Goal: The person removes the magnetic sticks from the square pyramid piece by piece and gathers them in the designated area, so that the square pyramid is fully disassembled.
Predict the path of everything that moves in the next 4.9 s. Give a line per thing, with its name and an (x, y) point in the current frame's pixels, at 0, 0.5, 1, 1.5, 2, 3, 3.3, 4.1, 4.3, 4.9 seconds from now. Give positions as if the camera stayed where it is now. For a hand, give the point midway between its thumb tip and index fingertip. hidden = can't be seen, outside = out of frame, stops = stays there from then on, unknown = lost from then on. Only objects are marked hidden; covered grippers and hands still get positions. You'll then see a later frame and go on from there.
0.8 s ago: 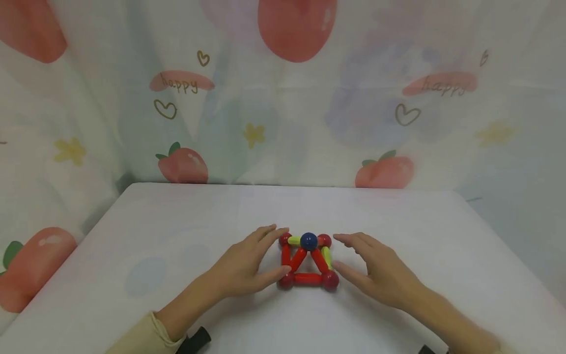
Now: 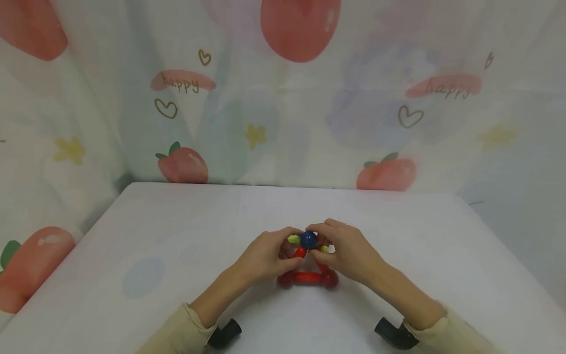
blue magnetic ball: (309, 240) (308, 238) (308, 238) (309, 240) (310, 241) (327, 231) (334, 236) (385, 237) (398, 236) (423, 236)
right hand: (319, 245) (317, 244) (317, 242) (317, 245) (317, 245) (327, 234) (334, 239) (383, 239) (397, 237) (424, 233)

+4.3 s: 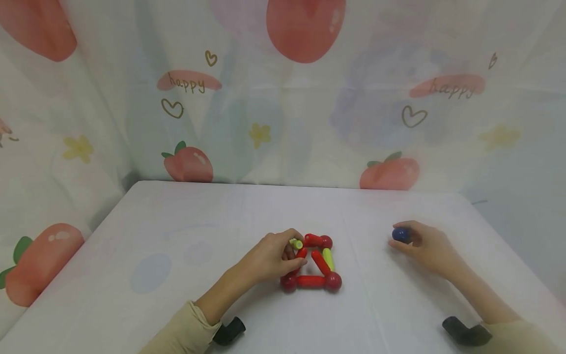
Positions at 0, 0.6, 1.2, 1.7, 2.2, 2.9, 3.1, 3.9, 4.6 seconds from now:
blue magnetic ball: (402, 235) (426, 234) (421, 231) stops
yellow magnetic stick: (296, 243) (296, 244) (296, 243) (295, 239) (282, 232) (270, 238) (270, 238) (249, 224) (226, 220)
left hand: (314, 254) (314, 254) (311, 248) (308, 244) (294, 235) (282, 241) (281, 241) (260, 226) (236, 221)
right hand: (400, 236) (427, 232) (430, 230) (367, 255) (340, 278) stops

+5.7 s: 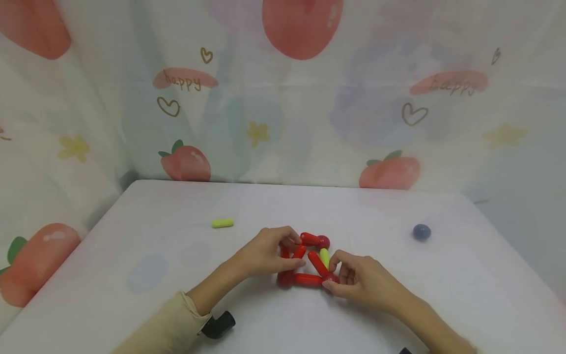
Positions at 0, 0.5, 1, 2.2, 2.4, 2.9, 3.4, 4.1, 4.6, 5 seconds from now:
red magnetic stick: (297, 256) (291, 258) (271, 260) (259, 261) (249, 254) (218, 239) stops
red magnetic stick: (310, 238) (310, 238) (310, 238) (310, 238) (310, 238) (310, 238) (310, 238) (310, 238) (301, 247) (292, 249)
red magnetic stick: (308, 280) (308, 280) (308, 280) (308, 280) (308, 280) (308, 280) (308, 280) (308, 280) (308, 280) (316, 291)
left hand: (311, 253) (307, 257) (284, 262) (273, 263) (262, 256) (231, 241) (231, 238) (305, 250) (314, 249) (308, 251)

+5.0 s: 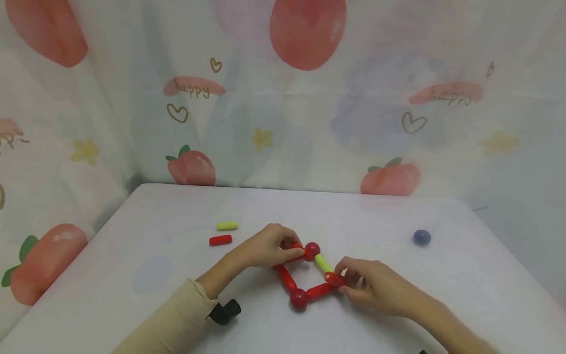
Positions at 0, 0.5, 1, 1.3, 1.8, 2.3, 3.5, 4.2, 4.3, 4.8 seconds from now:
red magnetic stick: (297, 249) (288, 251) (246, 246) (223, 248) (218, 251) stops
red magnetic stick: (333, 279) (333, 279) (333, 279) (333, 279) (333, 279) (333, 279) (312, 273) (295, 260) (288, 260) (238, 259)
red magnetic ball: (340, 280) (340, 279) (341, 279) (341, 279) (341, 279) (340, 280) (328, 285) stops
red magnetic stick: (319, 291) (320, 278) stops
magnetic stick-and-ball pyramid frame: (307, 272) (308, 272) (308, 271) (308, 271) (308, 271) (308, 271) (303, 257) (302, 264) stops
left hand: (311, 253) (297, 251) (254, 249) (232, 251) (225, 254) (242, 252) (321, 274) (302, 262) (296, 261) (246, 261)
right hand: (346, 285) (347, 282) (347, 282) (347, 282) (347, 281) (346, 282) (332, 285) stops

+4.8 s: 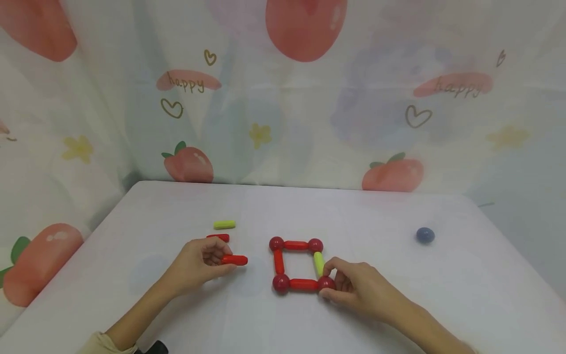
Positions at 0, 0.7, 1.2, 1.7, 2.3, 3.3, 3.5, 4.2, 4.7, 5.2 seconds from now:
red magnetic stick: (234, 260) (208, 262) stops
red magnetic ball: (326, 285) (326, 286) (326, 286) (324, 285) (321, 283) (322, 286) (334, 277) (402, 262) (437, 251) (437, 251)
red magnetic stick: (303, 285) (303, 285) (303, 285) (297, 286) (294, 281) (295, 286) (291, 286) (287, 290) (287, 292) (279, 286)
magnetic stick-and-ball pyramid frame: (300, 265) (300, 264) (299, 264) (298, 260) (296, 259) (297, 260) (294, 259) stops
left hand: (243, 261) (218, 265) (260, 268) (321, 285) (323, 280) (323, 281) (321, 281) (318, 283) (317, 284) (307, 281)
right hand: (331, 286) (331, 286) (331, 289) (331, 288) (327, 287) (330, 288) (340, 280) (407, 263) (439, 249) (445, 249)

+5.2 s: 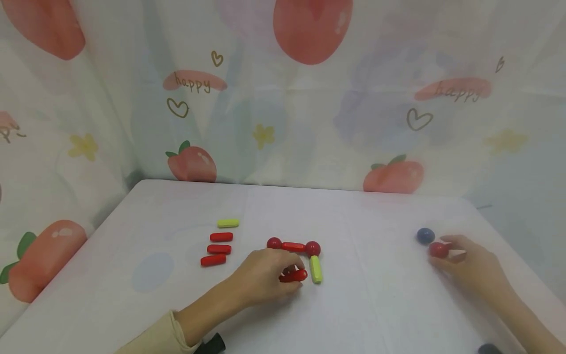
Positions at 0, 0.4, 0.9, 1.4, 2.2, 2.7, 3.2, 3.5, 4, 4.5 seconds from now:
red magnetic stick: (294, 276) (286, 268) (298, 278) (299, 281) (274, 270) (208, 232) (197, 229) (198, 233) stops
magnetic stick-and-ball pyramid frame: (295, 254) (297, 256) (309, 261) (315, 263) (323, 266) stops
left hand: (311, 279) (302, 269) (310, 279) (309, 283) (285, 273) (223, 235) (210, 232) (208, 237) (244, 235) (323, 280)
right hand: (446, 249) (436, 240) (345, 284) (323, 293) (326, 295) (327, 295) (326, 294) (327, 295) (325, 295) (333, 299)

